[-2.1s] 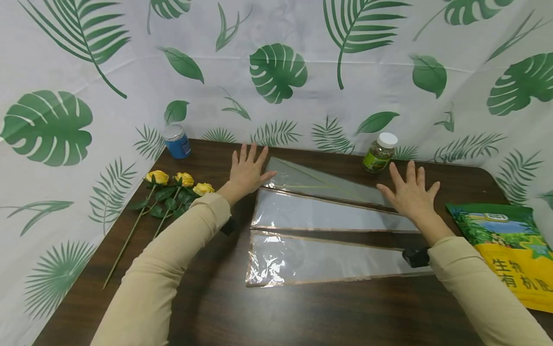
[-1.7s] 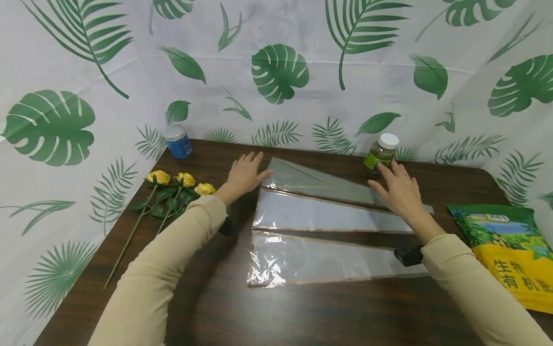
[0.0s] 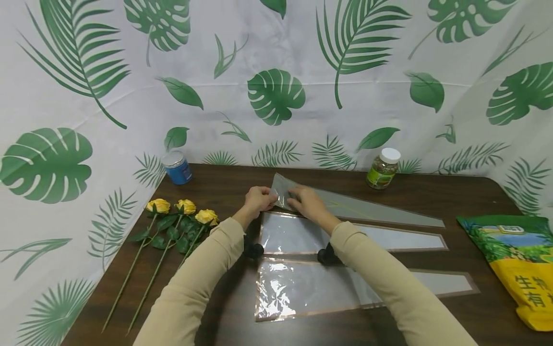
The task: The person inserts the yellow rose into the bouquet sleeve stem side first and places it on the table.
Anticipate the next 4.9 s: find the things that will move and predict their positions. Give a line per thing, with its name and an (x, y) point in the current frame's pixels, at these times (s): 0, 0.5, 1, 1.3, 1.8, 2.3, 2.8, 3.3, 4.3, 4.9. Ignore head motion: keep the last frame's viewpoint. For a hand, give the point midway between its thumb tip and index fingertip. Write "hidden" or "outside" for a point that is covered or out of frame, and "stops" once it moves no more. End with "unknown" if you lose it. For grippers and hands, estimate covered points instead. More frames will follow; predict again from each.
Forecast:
yellow rose: (195, 237) (195, 237) (195, 237) (195, 237) (195, 237) (195, 237) (181, 248) (206, 236) (222, 153) (217, 158)
left hand: (279, 196) (285, 194) (278, 190) (269, 191) (202, 231) (179, 255) (187, 260) (209, 243) (238, 155) (235, 160)
right hand: (290, 195) (289, 185) (297, 185) (298, 185) (300, 183) (299, 184) (300, 183) (300, 184) (299, 184) (296, 188)

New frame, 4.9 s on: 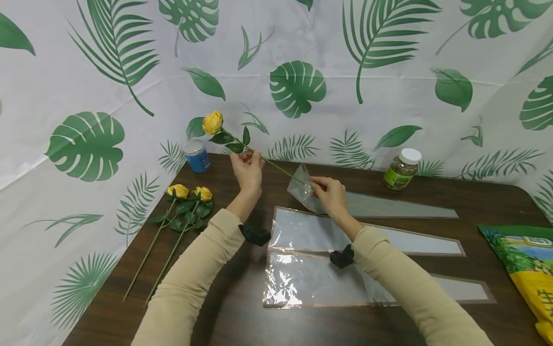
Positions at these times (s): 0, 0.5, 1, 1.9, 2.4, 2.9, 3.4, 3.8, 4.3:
yellow rose: (243, 145) (247, 154) (267, 166) (276, 169) (282, 176) (283, 174) (289, 179) (295, 184) (299, 189)
left hand: (255, 150) (258, 156) (275, 167) (273, 160) (280, 168) (265, 160) (271, 166) (275, 168) (285, 177)
right hand: (313, 181) (310, 179) (303, 177) (304, 176) (301, 173) (300, 172) stops

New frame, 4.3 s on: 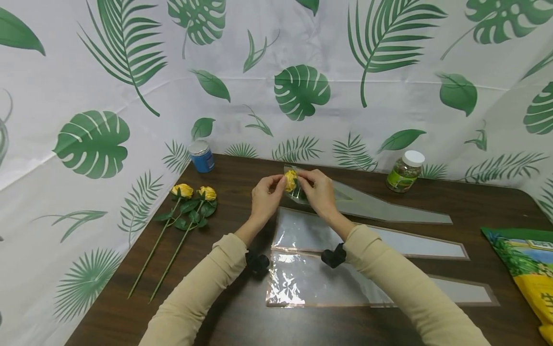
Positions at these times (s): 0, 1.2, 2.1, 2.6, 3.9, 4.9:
yellow rose: (302, 190) (328, 198) (332, 194) stops
pale blue bouquet sleeve: (335, 235) (335, 235) (335, 235) (335, 235) (363, 229) (365, 231)
left hand: (289, 178) (299, 189) (278, 203) (268, 226) (292, 214) (188, 223)
right hand: (300, 175) (361, 204) (353, 209) (323, 230) (304, 207) (305, 206)

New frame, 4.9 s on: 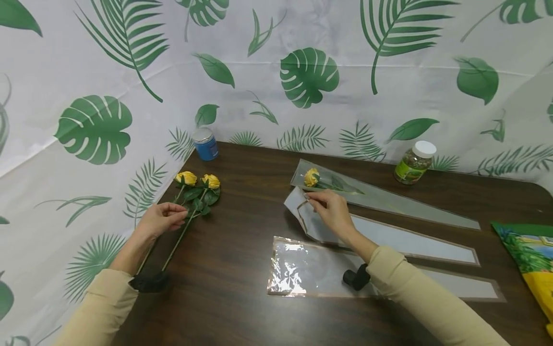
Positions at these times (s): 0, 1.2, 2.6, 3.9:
yellow rose: (195, 210) (220, 196) (231, 156) (266, 172)
left hand: (190, 213) (221, 209) (245, 160) (274, 180)
right hand: (309, 197) (311, 197) (308, 197) (305, 187)

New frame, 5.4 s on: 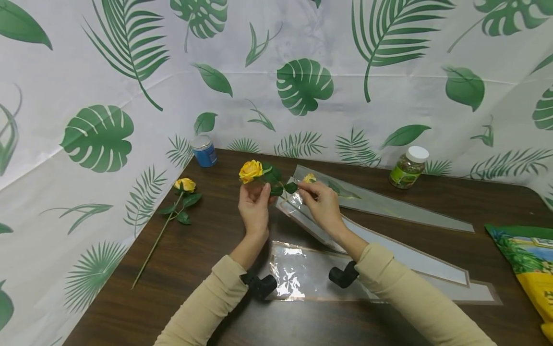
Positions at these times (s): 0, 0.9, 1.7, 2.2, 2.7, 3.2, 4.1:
yellow rose: (282, 186) (292, 196) (298, 197) (308, 206) (312, 214) (314, 218) (329, 225)
pale blue bouquet sleeve: (371, 241) (374, 241) (376, 240) (377, 231) (375, 221) (373, 222) (367, 230)
left hand: (267, 182) (271, 189) (269, 183) (283, 193) (288, 201) (294, 206) (298, 222)
right hand: (301, 187) (302, 185) (303, 187) (305, 186) (302, 189) (300, 194) (359, 228)

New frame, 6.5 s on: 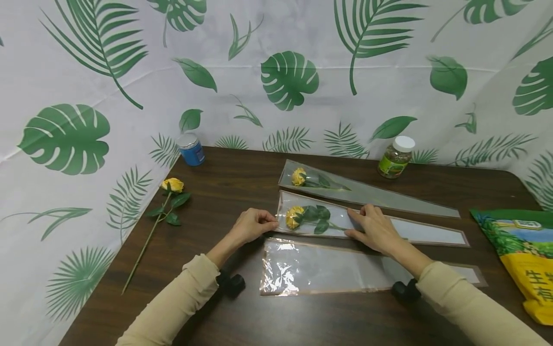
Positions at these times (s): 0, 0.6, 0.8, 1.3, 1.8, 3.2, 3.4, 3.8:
whitish bouquet sleeve: (360, 270) (360, 270) (360, 270) (352, 275) (355, 281) (360, 274) stops
left hand: (280, 225) (252, 240) (249, 253) (264, 260) (278, 265) (227, 220) (191, 214) (160, 219)
right hand: (349, 221) (336, 243) (327, 261) (326, 261) (304, 251) (301, 242) stops

